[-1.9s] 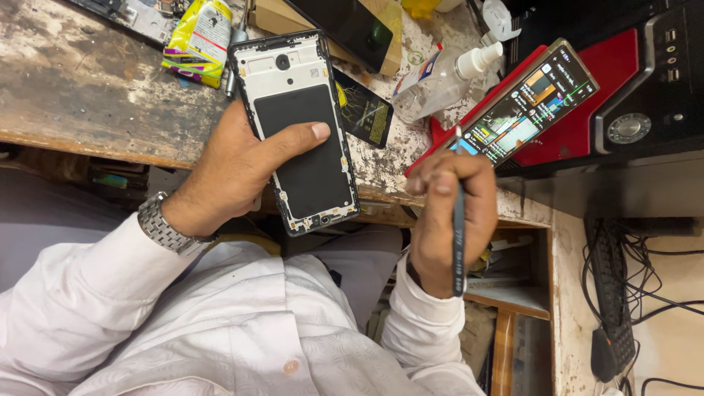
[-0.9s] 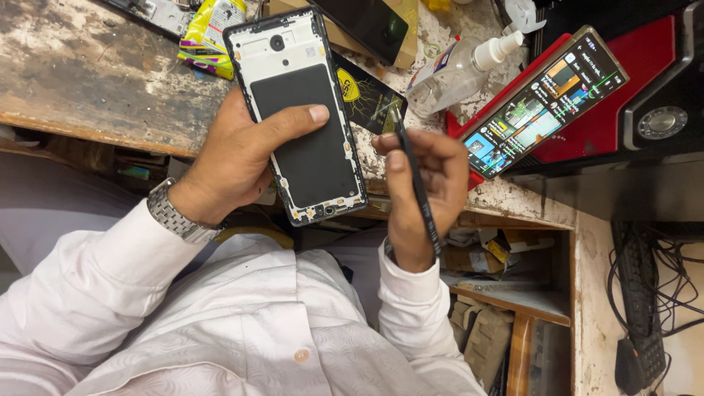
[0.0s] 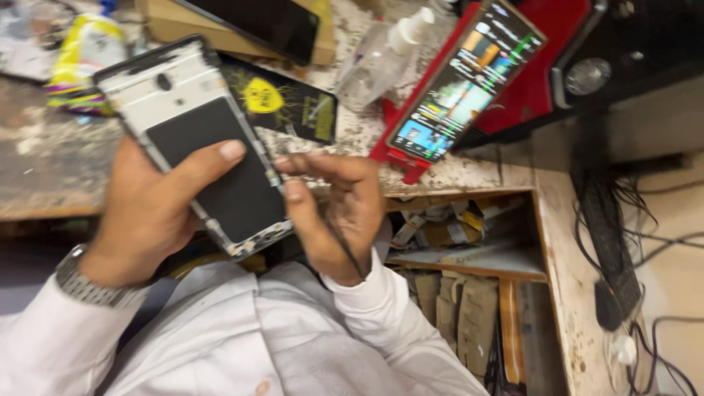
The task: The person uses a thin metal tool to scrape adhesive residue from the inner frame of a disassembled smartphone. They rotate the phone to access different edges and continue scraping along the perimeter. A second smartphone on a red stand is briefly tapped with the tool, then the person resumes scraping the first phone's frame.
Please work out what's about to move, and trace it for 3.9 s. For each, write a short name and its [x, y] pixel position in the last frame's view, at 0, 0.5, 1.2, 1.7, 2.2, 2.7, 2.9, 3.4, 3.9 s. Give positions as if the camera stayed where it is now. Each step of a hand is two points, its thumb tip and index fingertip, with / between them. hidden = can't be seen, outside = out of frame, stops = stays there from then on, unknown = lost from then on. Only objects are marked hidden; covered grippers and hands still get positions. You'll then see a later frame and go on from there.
black metal tweezers: [319, 218] [314, 211] [316, 209] [320, 202] [319, 204] [318, 203] [311, 207] [302, 213] [305, 211]
left hand: [231, 151]/[224, 114] [231, 154]/[227, 119] [231, 150]/[228, 116] [237, 147]/[232, 117] [237, 147]/[236, 113] [239, 148]/[234, 118] [239, 149]/[236, 121] [238, 148]/[234, 126] [237, 151]/[235, 128]
right hand: [296, 186]/[315, 161] [283, 188]/[299, 177] [281, 178]/[299, 178] [288, 177]/[306, 176] [285, 174]/[303, 173] [283, 172]/[298, 172] [277, 172]/[293, 171] [271, 178]/[287, 173] [271, 177]/[287, 173]

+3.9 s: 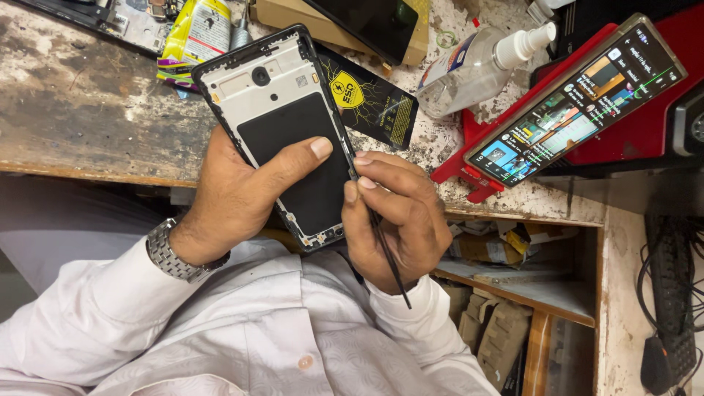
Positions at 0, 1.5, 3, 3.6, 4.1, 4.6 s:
black metal tweezers: [377, 228] [386, 220] [392, 227] [391, 229] [391, 223] [383, 225]

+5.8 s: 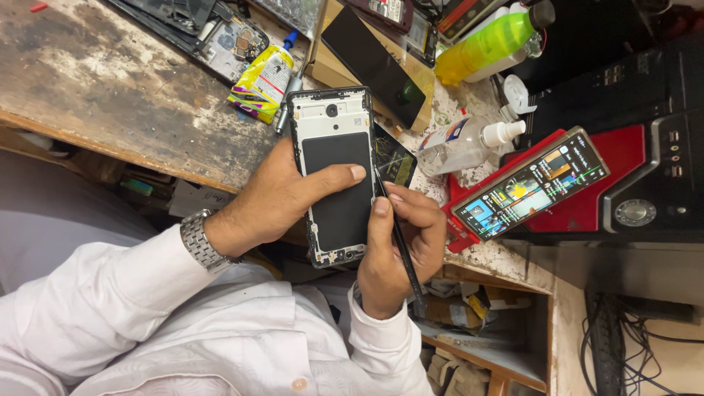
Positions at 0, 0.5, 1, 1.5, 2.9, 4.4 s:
disassembled smartphone frame: [336, 177] [337, 179] [336, 179] [336, 177] [340, 221] [333, 241]
black metal tweezers: [399, 239] [400, 239] [400, 235] [403, 237] [463, 230] [368, 245]
left hand: [354, 174]/[357, 152] [353, 175]/[353, 152] [351, 175]/[354, 153] [352, 175]/[355, 151] [296, 204]/[333, 199] [340, 197]/[362, 238]
right hand: [383, 201]/[396, 204] [384, 201]/[396, 204] [384, 199]/[394, 202] [385, 202]/[398, 202] [429, 205]/[447, 195] [341, 241]/[357, 240]

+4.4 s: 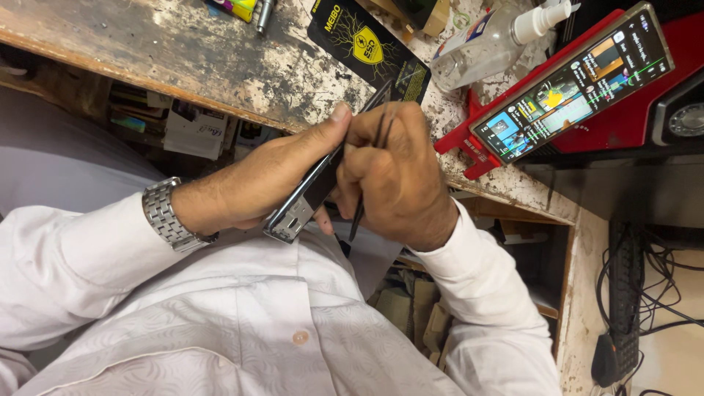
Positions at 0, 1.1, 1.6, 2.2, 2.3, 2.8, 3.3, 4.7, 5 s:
disassembled smartphone frame: [327, 167] [328, 162] [321, 144] [319, 145] [318, 147] [315, 150] [315, 147] [317, 163] [311, 158]
black metal tweezers: [371, 171] [367, 218] [446, 186] [422, 160] [423, 160] [425, 163] [415, 172] [394, 186] [412, 182]
left hand: [333, 107]/[365, 165] [327, 114]/[359, 124] [308, 89]/[379, 110] [304, 75]/[381, 110] [300, 79]/[377, 110] [290, 90]/[367, 114] [274, 90]/[346, 110] [274, 109]/[345, 131] [267, 104]/[346, 125]
right hand: [337, 167]/[355, 161] [328, 199]/[353, 224] [437, 154]/[449, 161] [420, 114]/[428, 132] [421, 114]/[430, 129] [425, 135]/[427, 134] [382, 118]/[410, 126] [379, 136]/[379, 143] [397, 126]/[399, 127]

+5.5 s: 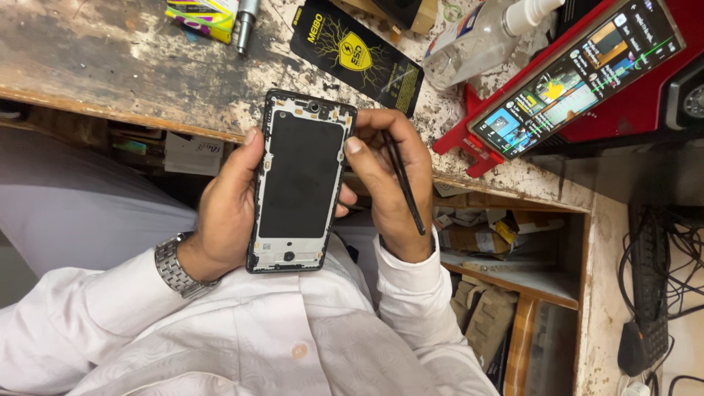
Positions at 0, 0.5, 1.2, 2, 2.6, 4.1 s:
black metal tweezers: [403, 179] [398, 182] [403, 185] [423, 179] [401, 164] [408, 145]
left hand: [251, 128]/[336, 145] [252, 127]/[336, 144] [253, 131]/[332, 149] [256, 127]/[334, 153] [252, 128]/[331, 148] [260, 134]/[330, 159]
right hand: [355, 143]/[354, 123] [350, 143]/[356, 103] [354, 140]/[358, 115] [421, 143]/[426, 115] [366, 143]/[382, 138] [362, 135]/[376, 128]

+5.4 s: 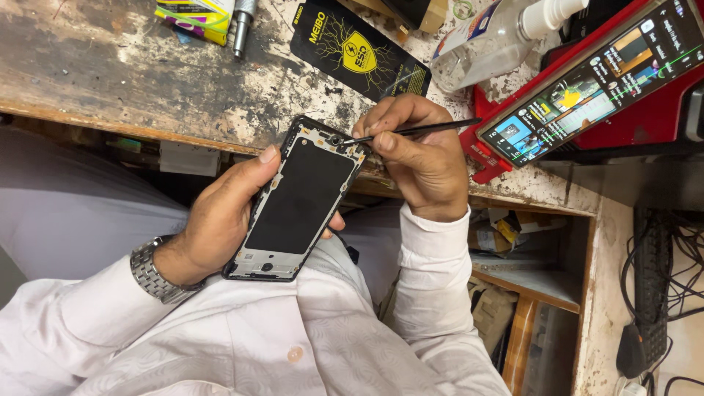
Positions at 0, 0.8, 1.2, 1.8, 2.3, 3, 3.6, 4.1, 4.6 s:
disassembled smartphone frame: [296, 199] [300, 203] [299, 205] [297, 199] [296, 203] [306, 198] [294, 182] [293, 187] [291, 188]
black metal tweezers: [410, 131] [412, 134] [408, 140] [468, 177] [416, 192] [424, 174] [444, 183] [426, 152] [426, 141]
left hand: [268, 150]/[331, 173] [274, 155]/[333, 184] [274, 155]/[335, 184] [264, 142]/[336, 171] [269, 144]/[341, 173] [266, 138]/[349, 168] [242, 125]/[335, 147] [251, 128]/[334, 151] [255, 133]/[330, 151]
right hand: [381, 143]/[385, 130] [382, 152]/[388, 141] [380, 162]/[390, 151] [438, 171]/[436, 164] [370, 146]/[384, 131] [450, 149]/[416, 159] [435, 160]/[441, 146] [376, 132]/[390, 127] [374, 129]/[384, 127]

